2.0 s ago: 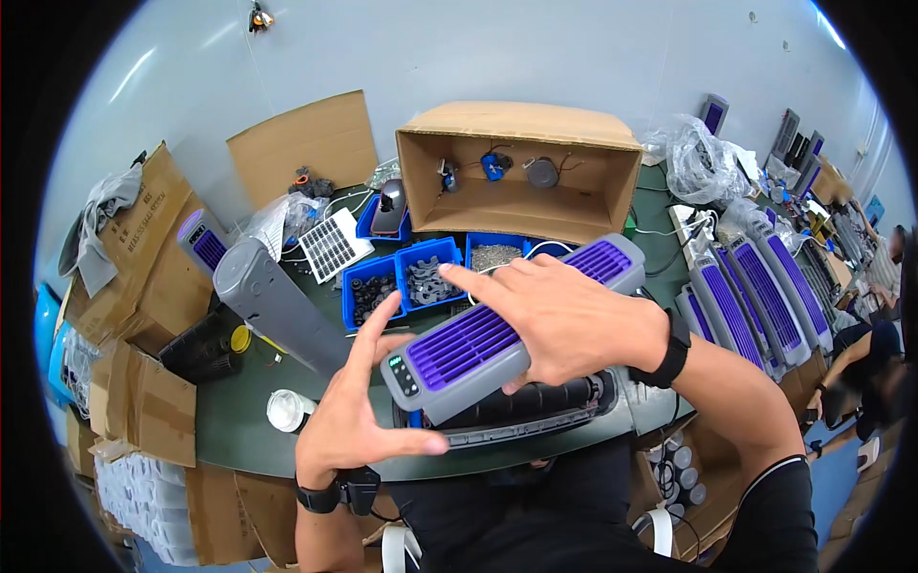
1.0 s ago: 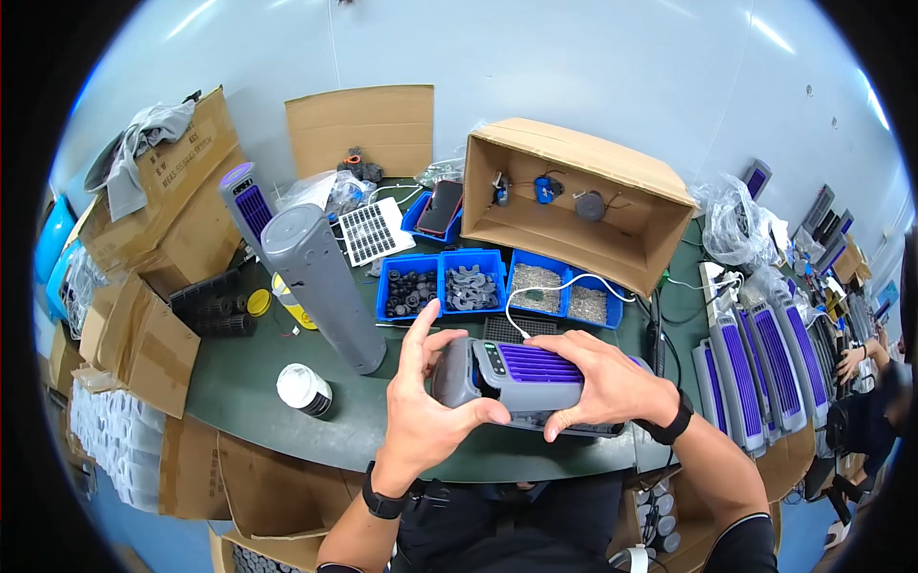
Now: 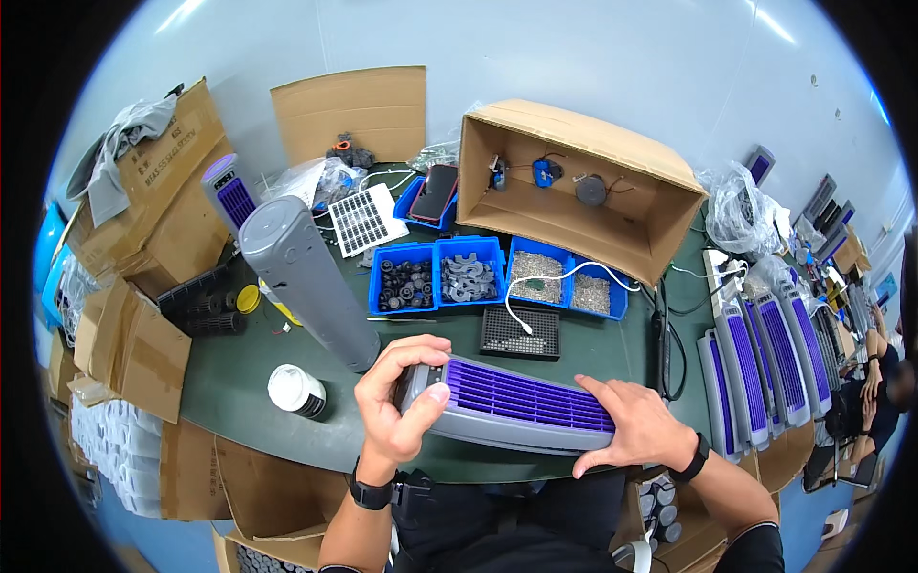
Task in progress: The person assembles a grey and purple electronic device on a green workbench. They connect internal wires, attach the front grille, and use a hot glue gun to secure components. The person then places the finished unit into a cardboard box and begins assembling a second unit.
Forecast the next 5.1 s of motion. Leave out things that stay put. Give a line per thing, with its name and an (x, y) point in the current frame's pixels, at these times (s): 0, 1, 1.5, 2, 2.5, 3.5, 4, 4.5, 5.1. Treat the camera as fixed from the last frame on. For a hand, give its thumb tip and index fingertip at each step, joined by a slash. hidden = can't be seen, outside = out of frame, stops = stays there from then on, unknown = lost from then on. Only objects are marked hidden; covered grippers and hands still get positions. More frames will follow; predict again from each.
grey tower fan housing: (516, 423) (530, 458) (548, 445) (538, 409) (535, 402) (542, 399) stops
left hand: (441, 394)/(442, 360) (472, 455)/(454, 358) (444, 420)/(433, 354) (453, 360)/(448, 377) (446, 360)/(454, 360) (540, 295)/(531, 296) (531, 290)/(530, 287) (531, 282)/(531, 283) (532, 283)/(534, 278)
right hand: (575, 478)/(585, 380) (617, 505)/(569, 447) (610, 512)/(644, 432) (611, 383)/(607, 386) (616, 367)/(617, 345) (634, 423)/(635, 405) (627, 426)/(632, 410) (621, 425)/(631, 408) (618, 424)/(628, 408)

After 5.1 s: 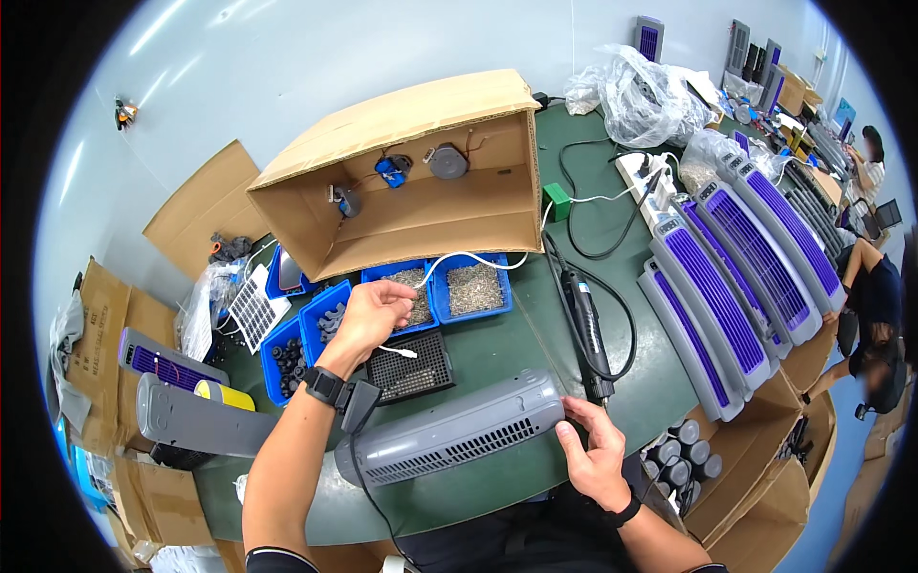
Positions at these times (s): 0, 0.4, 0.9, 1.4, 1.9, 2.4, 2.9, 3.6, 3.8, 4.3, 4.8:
pinch of small silver screws: (413, 304) (461, 459) (487, 501) (501, 486) (495, 501) (485, 503) (472, 504) (466, 505) (464, 500) (454, 502) (439, 519)
left hand: (412, 303)/(415, 295) (453, 458)/(446, 428) (487, 501)/(478, 480) (498, 484)/(493, 474) (491, 497)/(476, 476) (486, 502)/(469, 479) (472, 503)/(461, 489) (465, 503)/(462, 497) (460, 499)/(462, 493) (449, 502)/(451, 494) (438, 515)/(434, 496)
right hand: (561, 425)/(569, 400) (526, 474)/(520, 460) (496, 506)/(492, 499) (558, 433)/(559, 430) (554, 434)/(558, 425) (495, 509)/(487, 501) (477, 510)/(473, 504) (471, 509)/(469, 504) (482, 469)/(476, 469) (473, 477)/(467, 470) (445, 523)/(442, 515)

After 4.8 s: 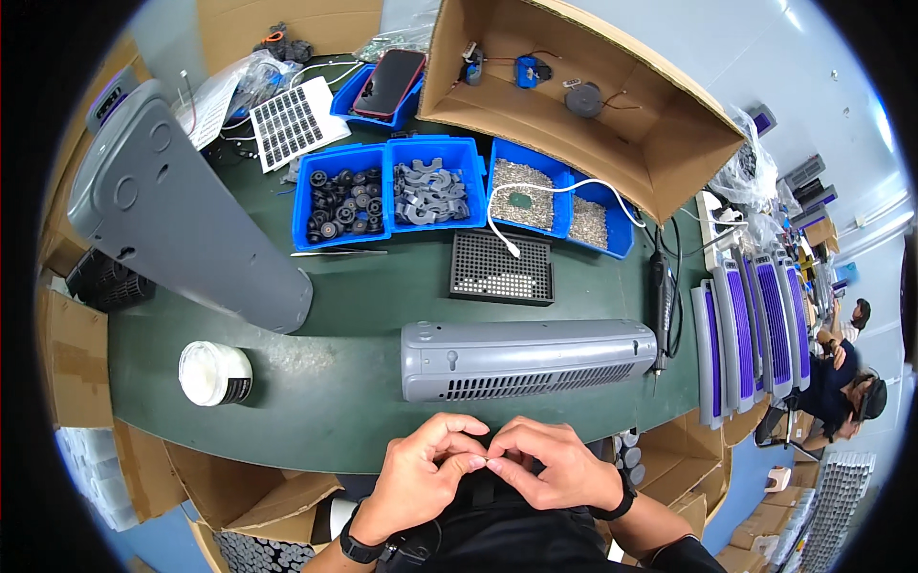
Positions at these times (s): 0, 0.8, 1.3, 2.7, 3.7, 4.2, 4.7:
pinch of small silver screws: (485, 458) (414, 431) (419, 320) (431, 324) (526, 323) (604, 354) (619, 356)
left hand: (479, 453)/(479, 428) (408, 427)/(400, 409) (406, 315)/(416, 284) (416, 324)/(443, 290) (515, 321)/(528, 285) (592, 353)/(591, 304) (609, 356)/(608, 308)
right hand: (494, 464)/(498, 454) (457, 410)/(471, 408) (570, 415)/(583, 418) (561, 420)/(577, 420) (557, 421)/(575, 420) (607, 381)/(631, 354) (623, 354)/(635, 346)

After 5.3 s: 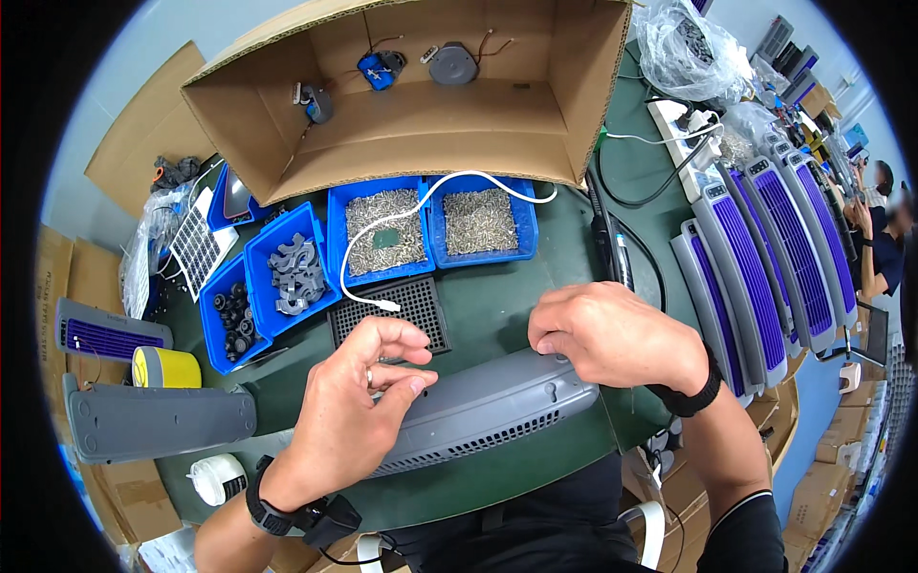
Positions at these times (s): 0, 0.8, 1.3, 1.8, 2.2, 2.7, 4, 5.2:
grey tower fan housing: (466, 408) (466, 408) (457, 402) (446, 385) (475, 384) (484, 392) (513, 389) (508, 394)
black corded electric screwdriver: (612, 266) (612, 266) (612, 266) (619, 275) (628, 318) (752, 422) (719, 413) (654, 535)
left hand: (419, 384)/(421, 344) (411, 399)/(437, 356) (452, 438)/(438, 373) (466, 429)/(431, 354) (509, 422)/(472, 350) (459, 447)/(423, 383) (459, 447)/(412, 390) (492, 450)/(435, 370)
right hand: (559, 344)/(552, 344) (645, 404)/(636, 394) (575, 432)/(576, 417) (599, 335)/(624, 288) (641, 372)/(631, 301) (720, 434)/(737, 351) (665, 376)/(720, 336) (607, 503)/(687, 462)

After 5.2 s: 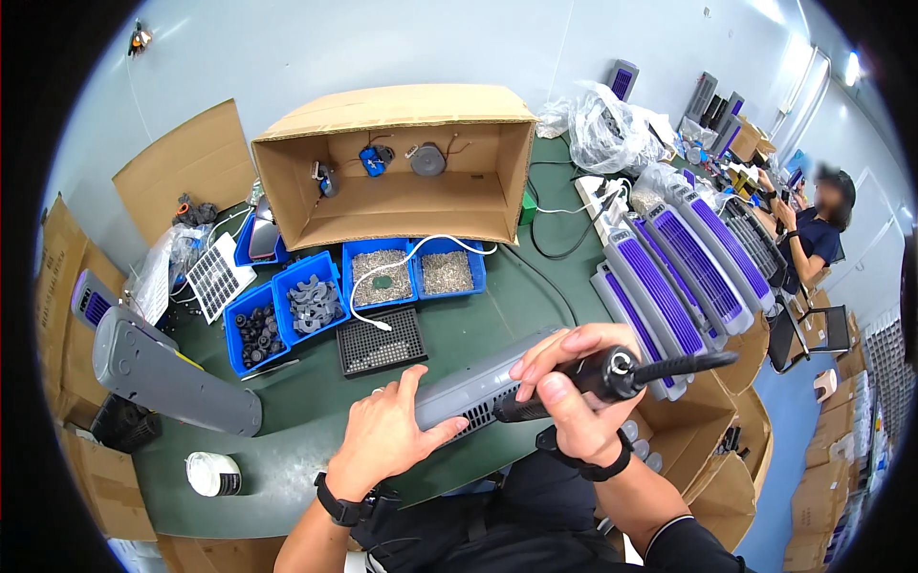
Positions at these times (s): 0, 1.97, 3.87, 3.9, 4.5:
grey tower fan housing: (473, 398) (494, 392) (488, 391) (489, 390) (478, 427)
black corded electric screwdriver: (567, 388) (483, 467) (439, 465) (437, 466) (412, 376)
left hand: (463, 428)/(418, 371) (426, 400)/(412, 379) (426, 404)/(415, 378) (424, 405)/(413, 378) (400, 424)/(385, 394)
right hand: (534, 381)/(571, 340) (449, 470)/(486, 425) (412, 478)/(424, 447) (409, 481)/(421, 446) (378, 372)/(401, 338)

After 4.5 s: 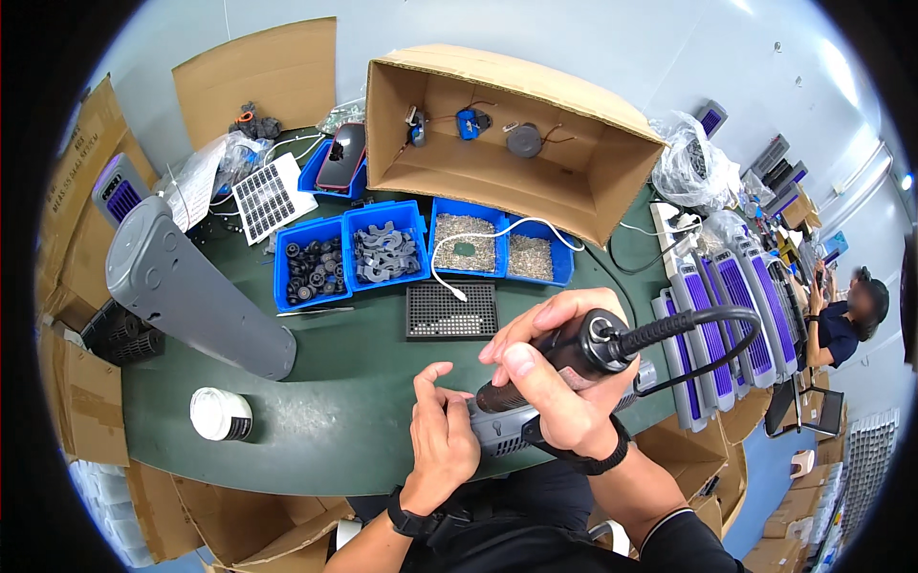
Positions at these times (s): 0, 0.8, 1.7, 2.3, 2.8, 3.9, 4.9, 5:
grey tower fan housing: (534, 418) (516, 425) (503, 427) (492, 429) (471, 427) (473, 435) (482, 402) (488, 401)
black corded electric screwdriver: (559, 364) (528, 383) (589, 366) (614, 356) (640, 334) (633, 363) (661, 304) (647, 315)
left hand: (454, 400)/(443, 365) (459, 401)/(450, 370) (396, 411)/(399, 379) (380, 410)/(381, 380) (342, 413)/(344, 384) (343, 418)/(342, 388) (365, 423)/(347, 387) (387, 434)/(356, 388)
right hand: (507, 350)/(544, 320) (472, 378)/(507, 348) (543, 351)/(591, 323) (602, 332)/(642, 304) (628, 298)/(657, 283) (619, 334)/(658, 318) (677, 229)/(667, 251) (648, 246)/(645, 269)

